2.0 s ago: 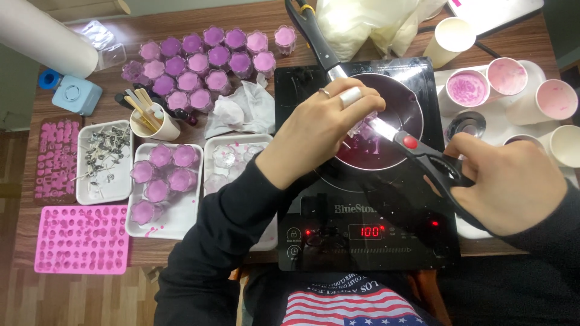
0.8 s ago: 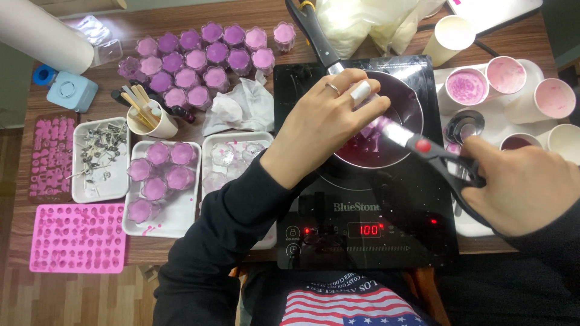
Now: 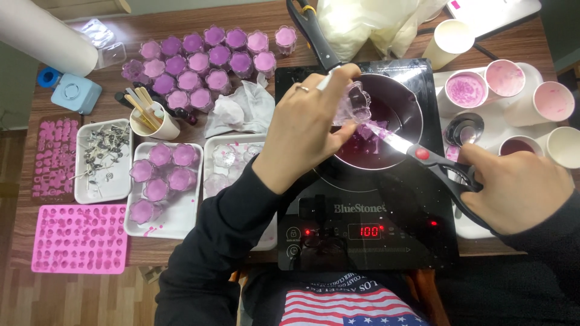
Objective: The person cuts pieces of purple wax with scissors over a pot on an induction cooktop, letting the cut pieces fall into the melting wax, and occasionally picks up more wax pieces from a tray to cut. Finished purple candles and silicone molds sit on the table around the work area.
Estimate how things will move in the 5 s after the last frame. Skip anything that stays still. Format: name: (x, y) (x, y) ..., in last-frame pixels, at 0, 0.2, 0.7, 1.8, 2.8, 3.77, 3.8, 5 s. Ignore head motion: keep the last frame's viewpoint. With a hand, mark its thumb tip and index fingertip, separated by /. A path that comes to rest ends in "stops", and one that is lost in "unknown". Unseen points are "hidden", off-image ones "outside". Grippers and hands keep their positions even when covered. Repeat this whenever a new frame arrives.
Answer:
black scissors with red pivot: (425, 156) (440, 143) (376, 173) (288, 206) (287, 195) (254, 209) (252, 210) (240, 203)
clear flower-shaped cup: (352, 104) (343, 110) (313, 136) (208, 216) (232, 157) (237, 152) stops
flower-shaped cup of purple wax: (181, 179) (181, 179) (181, 179) (181, 179) (181, 179) (181, 179) (181, 179) (192, 187)
left hand: (353, 124)/(349, 72) (355, 131)/(338, 70) (328, 161)/(287, 97) (212, 233)/(186, 205) (226, 173)/(217, 145) (179, 222)/(166, 205) (178, 223)/(165, 206) (198, 196)/(150, 168)
right hand: (467, 190)/(468, 167) (451, 181)/(475, 163) (370, 206)/(375, 190) (287, 235)/(295, 222) (282, 221)/(293, 209) (253, 238)/(266, 224) (252, 239)/(264, 224) (243, 234)/(255, 217)

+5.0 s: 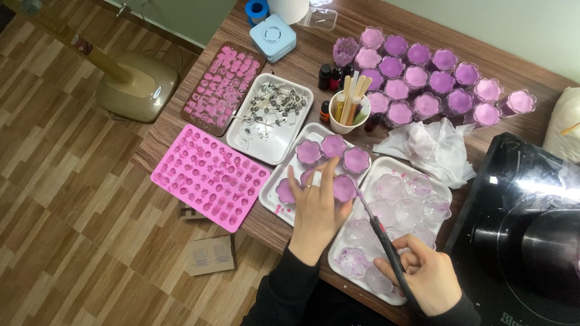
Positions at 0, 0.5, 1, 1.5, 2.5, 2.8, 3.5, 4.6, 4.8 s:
black scissors with red pivot: (381, 230) (438, 253) outside outside outside outside outside outside outside
flower-shaped cup of purple wax: (343, 188) (417, 224) outside outside outside outside outside outside outside
left hand: (349, 202)/(335, 155) (431, 249)/(428, 204) outside outside outside outside outside outside outside
right hand: (374, 262)/(387, 252) (427, 285)/(439, 272) outside outside outside outside outside outside outside

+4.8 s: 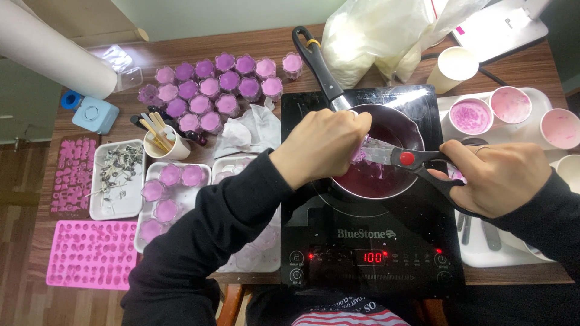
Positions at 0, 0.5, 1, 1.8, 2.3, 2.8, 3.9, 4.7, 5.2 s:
black scissors with red pivot: (410, 159) (410, 160) (423, 155) (440, 165) (431, 183) (429, 181) (426, 174) (424, 161) (426, 160)
flower-shaped cup of purple wax: (359, 150) (358, 147) (361, 145) (352, 138) (351, 145) (358, 145) (367, 152) (372, 146) (370, 142)
left hand: (344, 142)/(349, 132) (342, 137)/(345, 132) (348, 134)/(351, 130) (340, 126)/(344, 120) (343, 132)/(353, 118) (352, 122)/(351, 125) (363, 127)/(357, 134) (371, 119)/(368, 121) (370, 115)/(364, 116)
right hand: (437, 175)/(449, 152) (445, 175)/(454, 157) (456, 169)/(477, 160) (485, 184)/(488, 165) (435, 223)/(450, 203) (433, 221)/(450, 203) (427, 214)/(445, 190) (433, 205)/(449, 181) (435, 201)/(453, 181)

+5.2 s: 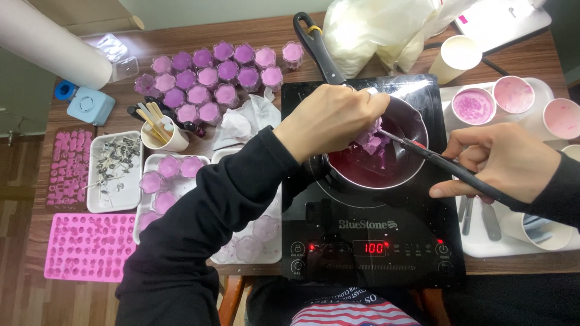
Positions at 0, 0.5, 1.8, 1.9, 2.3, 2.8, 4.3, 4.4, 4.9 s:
black scissors with red pivot: (424, 152) (425, 152) (420, 161) (416, 159) (415, 164) (412, 167) (436, 147) (437, 144) (425, 140)
flower-shaped cup of purple wax: (368, 134) (369, 133) (369, 139) (367, 136) (364, 135) (364, 123) (352, 126) (350, 128) (359, 135)
left hand: (368, 106)/(362, 107) (365, 109)/(363, 107) (353, 124)/(355, 125) (350, 122)/(351, 121) (348, 122)/(348, 121) (355, 124)/(352, 120) (344, 139)/(354, 101) (344, 139)/(351, 110) (351, 136)/(346, 124)
right hand: (433, 193)/(451, 172) (436, 196)/(455, 177) (423, 199)/(445, 181) (422, 194)/(439, 182) (417, 199)/(434, 192) (409, 199)/(425, 189) (466, 167)/(479, 126) (465, 163)/(484, 127) (461, 158)/(472, 114)

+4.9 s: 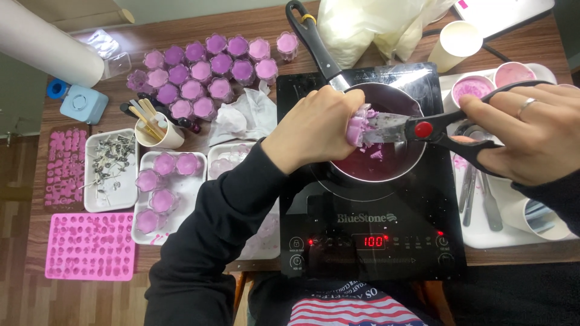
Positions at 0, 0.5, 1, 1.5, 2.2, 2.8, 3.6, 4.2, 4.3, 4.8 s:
black scissors with red pivot: (425, 129) (416, 130) (424, 134) (423, 144) (442, 143) (454, 138) (440, 147) (425, 143) (421, 142) (408, 139)
flower-shaped cup of purple wax: (357, 127) (359, 115) (365, 119) (364, 124) (364, 118) (375, 110) (351, 130) (354, 136) (353, 136) (350, 130)
left hand: (348, 128)/(343, 116) (366, 124)/(355, 109) (346, 116)/(348, 101) (346, 121)/(350, 104) (341, 103)/(346, 96) (369, 109)/(364, 82) (354, 135)/(358, 102) (338, 132)/(351, 115) (338, 131)/(349, 118) (341, 128)/(346, 110)
right hand: (462, 147)/(473, 101) (436, 156)/(449, 114) (434, 173)/(449, 129) (428, 184)/(449, 147) (457, 182)/(476, 140) (479, 177)/(500, 147) (492, 181)/(482, 139) (477, 171)/(472, 131) (474, 167)/(469, 132) (447, 158)/(450, 120)

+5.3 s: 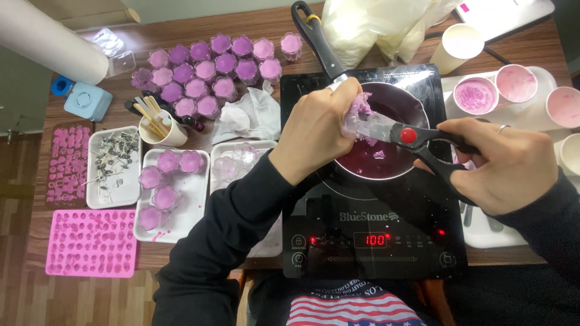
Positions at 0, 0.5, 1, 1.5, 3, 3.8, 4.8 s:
black scissors with red pivot: (411, 137) (409, 137) (411, 149) (406, 158) (414, 158) (431, 142) (413, 140)
flower-shaped cup of purple wax: (354, 117) (352, 111) (354, 112) (356, 117) (363, 119) (351, 122) (359, 129)
left hand: (353, 118)/(355, 95) (358, 111)/(349, 95) (354, 111)/(346, 92) (357, 112)/(342, 102) (357, 115)/(351, 107) (355, 128)/(352, 99) (360, 130)/(361, 107)
right hand: (440, 163)/(443, 130) (416, 175)/(439, 142) (414, 188)/(429, 164) (414, 196)/(424, 181) (419, 191)/(435, 187) (455, 179)/(477, 146) (460, 164)/(459, 135)

